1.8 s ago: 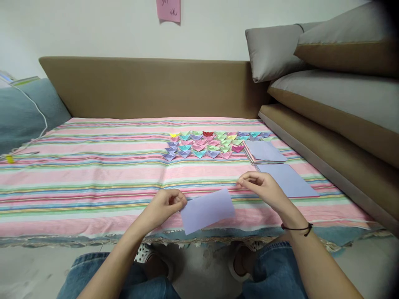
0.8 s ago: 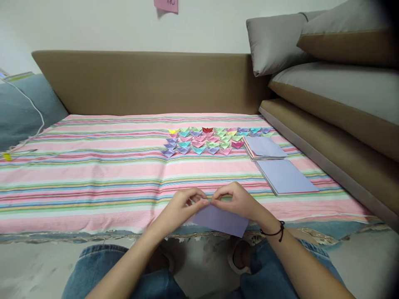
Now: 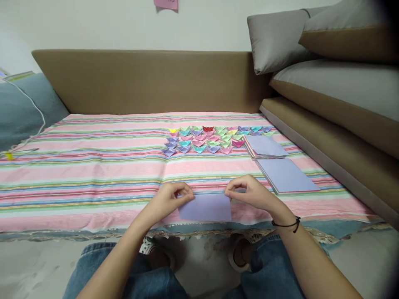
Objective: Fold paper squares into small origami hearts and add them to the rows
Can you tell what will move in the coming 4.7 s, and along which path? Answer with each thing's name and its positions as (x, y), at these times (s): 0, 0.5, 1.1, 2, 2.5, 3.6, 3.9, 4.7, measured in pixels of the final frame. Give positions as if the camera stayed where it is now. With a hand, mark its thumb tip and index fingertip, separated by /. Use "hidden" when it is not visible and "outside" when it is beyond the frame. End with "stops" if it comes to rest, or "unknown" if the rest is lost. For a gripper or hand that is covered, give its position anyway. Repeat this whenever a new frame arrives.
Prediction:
lavender paper square: (205, 208) (201, 219) (207, 227) (198, 213) (201, 204) (205, 205) (214, 201) (204, 183)
left hand: (195, 195)/(194, 200) (205, 203)/(207, 208) (204, 213)/(204, 220) (190, 197)/(190, 203) (189, 191)/(189, 197) (198, 194)/(199, 199) (189, 194)/(190, 201) (205, 196)/(203, 197)
right hand: (225, 193)/(226, 199) (212, 201)/(212, 206) (210, 213)/(206, 218) (223, 198)/(222, 205) (214, 192)/(223, 197) (214, 191)/(215, 195) (225, 186)/(227, 190) (223, 181)/(223, 183)

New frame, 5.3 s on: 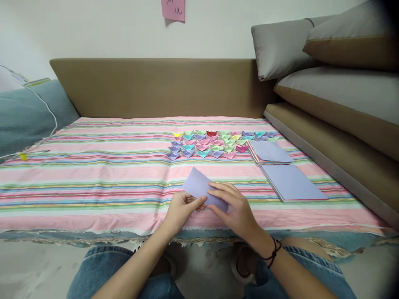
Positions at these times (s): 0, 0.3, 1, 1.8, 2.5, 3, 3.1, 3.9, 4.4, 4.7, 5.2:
lavender paper square: (206, 189) (201, 199) (209, 204) (210, 204) (210, 203) (210, 190) stops
left hand: (209, 197)/(206, 206) (209, 200)/(204, 208) (192, 196)/(189, 187) (177, 209)/(197, 201) (188, 206)/(198, 201) (192, 190)/(189, 192) (193, 190)/(190, 181) (222, 213)/(214, 189) stops
right hand: (211, 204)/(207, 193) (207, 205)/(205, 191) (226, 200)/(228, 190) (241, 204)/(226, 202) (228, 206)/(218, 200) (223, 190)/(227, 202) (222, 189)/(227, 202) (223, 189)/(221, 179) (224, 189)/(224, 176) (224, 189)/(224, 177) (224, 189)/(228, 173)

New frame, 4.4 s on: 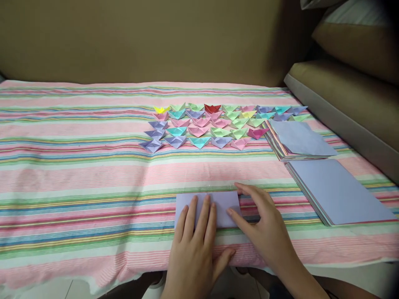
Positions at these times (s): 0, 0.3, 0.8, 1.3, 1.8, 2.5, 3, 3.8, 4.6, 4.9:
right hand: (234, 206)/(235, 185) (234, 205)/(235, 186) (233, 205)/(240, 180) (233, 205)/(241, 179) (233, 206)/(241, 179) (232, 206)/(241, 177) (233, 204)/(239, 177) (225, 238)/(208, 226) (228, 245)/(214, 231) (254, 241)/(240, 233)

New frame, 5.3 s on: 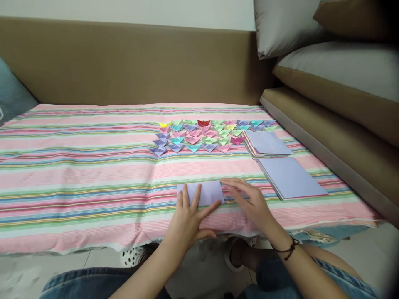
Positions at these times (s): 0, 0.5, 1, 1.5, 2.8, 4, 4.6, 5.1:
lavender paper square: (200, 194) (199, 195) (198, 196) (199, 195) (195, 233) (197, 227) (205, 217) (208, 230)
left hand: (213, 237)/(221, 200) (210, 239)/(215, 200) (191, 243)/(193, 206) (176, 221)/(175, 206) (195, 219)/(194, 221) (193, 210)/(194, 217) (175, 202)/(173, 210) (206, 220)/(204, 225)
right hand: (229, 188)/(221, 183) (210, 191)/(199, 185) (205, 199)/(198, 188) (202, 207)/(198, 201) (206, 215)/(206, 219) (210, 207)/(209, 214) (229, 195)/(229, 199) (221, 208)/(223, 213)

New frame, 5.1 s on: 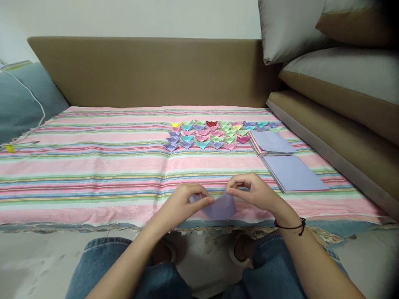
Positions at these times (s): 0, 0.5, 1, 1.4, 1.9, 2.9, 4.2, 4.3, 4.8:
lavender paper square: (215, 206) (207, 213) (209, 214) (210, 220) (206, 215) (218, 208) (213, 179) (214, 177) (213, 188)
left hand: (213, 197)/(212, 203) (207, 197)/(206, 205) (206, 202)/(205, 206) (207, 207)/(208, 212) (203, 201)/(202, 206) (196, 196)/(195, 204) (219, 190)/(208, 171) (215, 188)/(206, 170) (193, 186)/(190, 177)
right hand: (226, 190)/(228, 195) (231, 177)/(229, 177) (218, 199)/(216, 203) (214, 207)/(211, 212) (222, 199)/(222, 205) (236, 190)/(236, 194) (217, 181)/(213, 177) (219, 179)/(215, 178) (229, 178)/(229, 184)

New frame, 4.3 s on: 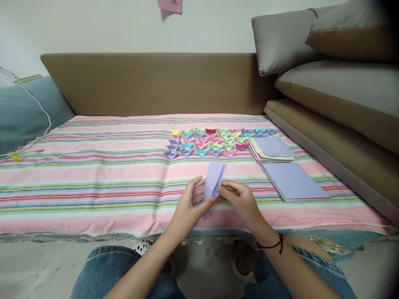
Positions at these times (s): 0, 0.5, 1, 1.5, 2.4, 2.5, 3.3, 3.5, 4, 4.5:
lavender paper square: (213, 186) (213, 196) (224, 197) (210, 202) (208, 192) stops
left hand: (214, 197)/(205, 178) (193, 195)/(190, 185) (200, 205)/(226, 198) (203, 206)/(205, 208) (193, 194)/(187, 195) (191, 193)/(185, 187) (205, 220)/(209, 207) (206, 221)/(210, 205) (206, 223)/(209, 203) (207, 227)/(210, 206)
right hand: (218, 188)/(214, 186) (228, 187)/(229, 193) (233, 192)/(228, 181) (221, 205)/(211, 201) (220, 195)/(226, 202) (221, 194)/(225, 194) (215, 208)/(207, 204) (216, 211)/(206, 204) (217, 212)/(207, 205) (224, 210)/(214, 206)

